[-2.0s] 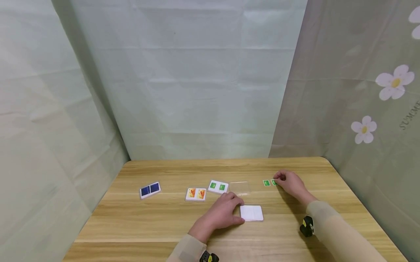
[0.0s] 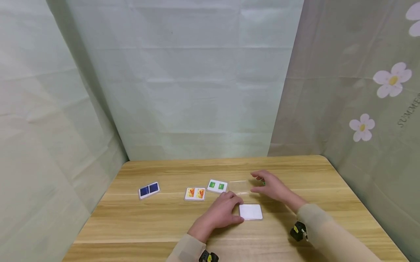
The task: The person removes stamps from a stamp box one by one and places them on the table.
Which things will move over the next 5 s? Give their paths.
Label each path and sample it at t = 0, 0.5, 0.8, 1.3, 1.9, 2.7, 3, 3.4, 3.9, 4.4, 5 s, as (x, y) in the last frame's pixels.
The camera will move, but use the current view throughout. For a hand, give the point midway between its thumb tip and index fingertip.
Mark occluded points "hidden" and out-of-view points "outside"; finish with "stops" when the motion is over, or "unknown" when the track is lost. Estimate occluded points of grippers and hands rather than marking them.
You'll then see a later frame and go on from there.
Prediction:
clear plastic lid: (239, 187) (239, 187) (239, 187) (239, 187) (239, 187) (249, 184) (252, 187) (252, 195) (250, 205) (250, 210) (250, 211)
left hand: (236, 214) (236, 214) (236, 214) (236, 214) (236, 214) (236, 212) (235, 210) (234, 205) (237, 206) (237, 210) (237, 212)
right hand: (244, 182) (237, 184) (236, 184) (235, 187) (237, 189) (246, 186) (250, 187) (249, 195) (248, 205) (247, 209) (246, 211)

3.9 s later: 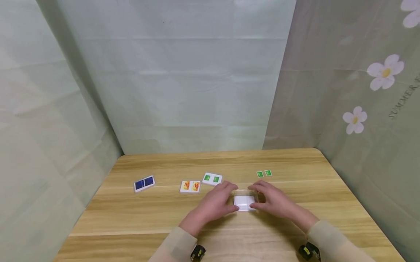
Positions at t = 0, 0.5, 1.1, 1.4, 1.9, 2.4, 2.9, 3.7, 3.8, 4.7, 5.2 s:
left hand: (231, 199) (232, 203) (232, 205) (231, 204) (232, 204) (232, 205) (231, 205) (232, 206) (231, 207) (230, 226) (230, 220)
right hand: (242, 198) (241, 202) (240, 204) (240, 204) (240, 204) (240, 204) (239, 205) (241, 204) (243, 205) (248, 219) (246, 215)

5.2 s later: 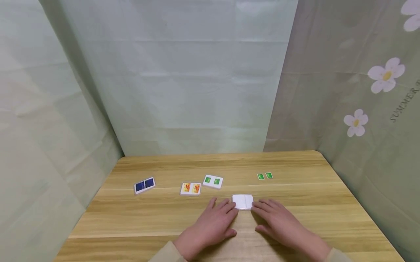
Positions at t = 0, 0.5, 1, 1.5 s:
white stamp box tray: (243, 202) (240, 192) (238, 183) (235, 176)
clear plastic lid: (243, 202) (240, 191) (238, 182) (235, 175)
left hand: (230, 223) (229, 210) (228, 198) (226, 190)
right hand: (246, 218) (244, 206) (241, 195) (238, 187)

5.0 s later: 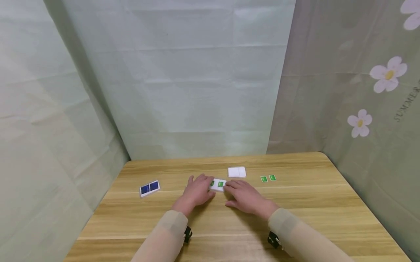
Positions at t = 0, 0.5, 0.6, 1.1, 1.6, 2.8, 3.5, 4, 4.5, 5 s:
white stamp box tray with green stamps: (217, 185) (219, 187) (220, 188) (226, 194) (231, 200) (236, 205) stops
clear plastic lid: (217, 184) (219, 186) (220, 188) (226, 193) (231, 199) (236, 204) stops
green stamp: (220, 184) (224, 187) (224, 188) (230, 193) (235, 199) (241, 204) stops
left hand: (207, 186) (210, 190) (210, 191) (215, 197) (219, 204) (225, 209) (226, 206) stops
right hand: (217, 196) (221, 199) (222, 200) (230, 205) (235, 211) (240, 210) (236, 205) stops

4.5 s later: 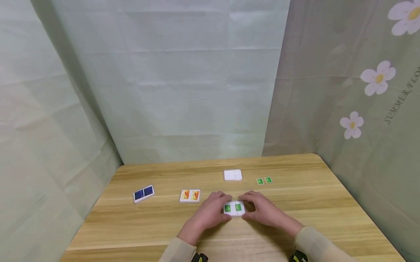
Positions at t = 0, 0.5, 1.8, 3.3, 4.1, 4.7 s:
clear plastic lid: (234, 207) (234, 207) (234, 205) (220, 190) stops
left hand: (224, 210) (226, 209) (227, 208) (212, 189) stops

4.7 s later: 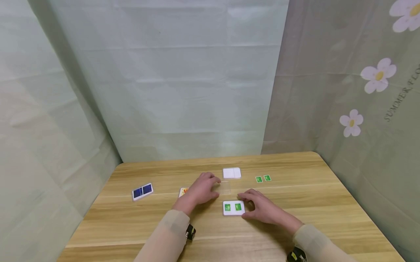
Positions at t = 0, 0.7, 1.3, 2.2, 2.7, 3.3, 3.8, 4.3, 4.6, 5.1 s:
left hand: (213, 189) (216, 198) (219, 206) (220, 210) stops
right hand: (232, 207) (232, 208) (232, 209) (232, 210) (232, 207) (232, 205) (232, 205) (234, 203) (234, 202) (238, 199)

